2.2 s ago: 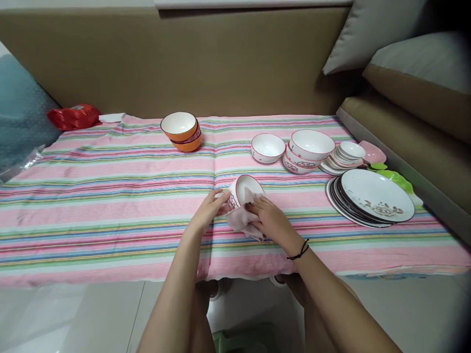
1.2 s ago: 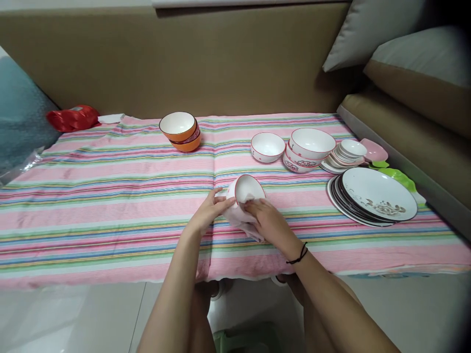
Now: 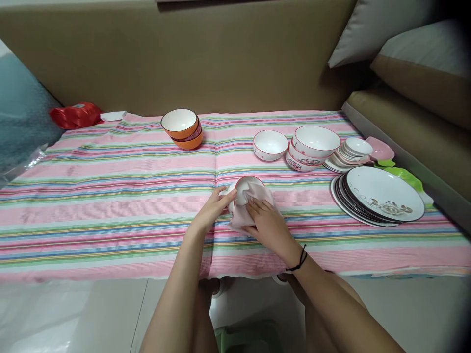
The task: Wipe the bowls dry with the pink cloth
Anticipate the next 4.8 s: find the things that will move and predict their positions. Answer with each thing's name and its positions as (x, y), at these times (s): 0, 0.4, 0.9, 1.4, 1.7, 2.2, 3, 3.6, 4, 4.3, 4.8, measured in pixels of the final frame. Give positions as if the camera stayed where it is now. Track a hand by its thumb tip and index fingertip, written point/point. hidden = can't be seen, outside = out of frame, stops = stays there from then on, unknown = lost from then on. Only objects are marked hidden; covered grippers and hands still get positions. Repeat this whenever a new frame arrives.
white bowl with red rim: (247, 194) (247, 195) (248, 195) (248, 195) (245, 194) (242, 200) (229, 192) (246, 194) (242, 196) (238, 187) (233, 189)
pink cloth: (247, 209) (240, 213) (239, 212) (242, 210) (247, 213) (265, 213) (260, 225) (256, 235) (259, 225) (254, 228) (251, 232)
left hand: (236, 189)/(233, 189) (237, 187)/(236, 191) (239, 189)/(238, 191) (230, 184)/(236, 190) (230, 182)/(238, 191) (223, 178)/(239, 188) (203, 181)/(205, 199) (232, 190)/(223, 181) (231, 199)/(223, 181) (229, 190)/(220, 179) (220, 188)/(215, 178)
right hand: (242, 224)/(242, 205) (244, 218)/(239, 214) (241, 219)/(238, 213) (243, 216)/(248, 222) (250, 216)/(245, 209) (270, 188)/(258, 189) unknown

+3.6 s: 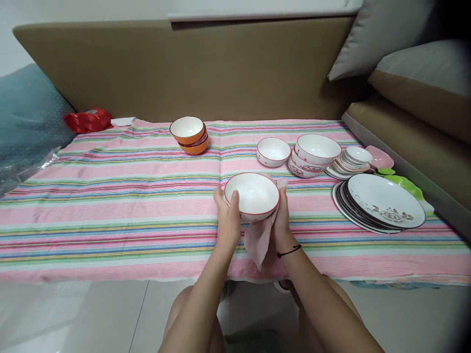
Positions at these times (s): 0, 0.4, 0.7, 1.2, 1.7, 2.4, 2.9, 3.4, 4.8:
white bowl with red rim: (252, 197) (248, 199) (244, 190) (239, 192) (244, 193) (242, 193) (240, 193) (229, 190) (265, 130)
pink cloth: (261, 237) (264, 228) (259, 230) (256, 235) (257, 226) (259, 234) (263, 229) (263, 222) (262, 233)
left hand: (239, 193)/(230, 184) (237, 202)/(229, 184) (235, 193)/(226, 183) (227, 191)/(222, 181) (234, 195)/(228, 184) (227, 190)/(223, 180) (235, 197)/(229, 183) (209, 188)/(207, 183) (255, 142)/(259, 142)
right hand: (285, 185)/(253, 180) (283, 187)/(262, 175) (236, 214)/(228, 201) (231, 227)/(233, 204) (234, 229)/(232, 209) (232, 224)/(222, 208) (230, 227)/(228, 203) (264, 206)/(265, 194) (255, 198)/(254, 210)

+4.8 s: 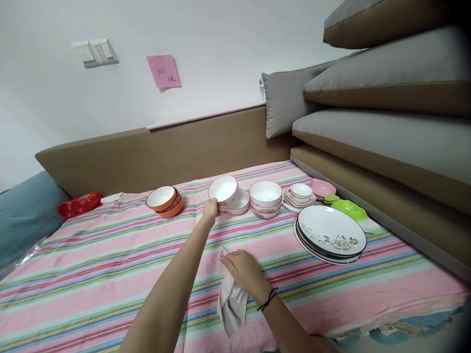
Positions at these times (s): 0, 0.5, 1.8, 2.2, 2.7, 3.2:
white bowl with red rim: (223, 191) (232, 196) (235, 200) stops
orange bowl with white inside: (161, 199) (161, 199) (162, 199) (160, 198) (181, 213) (208, 242)
left hand: (219, 202)/(223, 200) (226, 198)/(226, 202) (162, 212)/(166, 208) (158, 206)/(162, 208) (182, 228)/(184, 228) (212, 259)/(209, 249)
right hand: (221, 258)/(225, 270) (222, 260)/(224, 271) (219, 263)/(220, 269) (218, 260)/(219, 267) (232, 254)/(225, 248) (225, 266)/(233, 266)

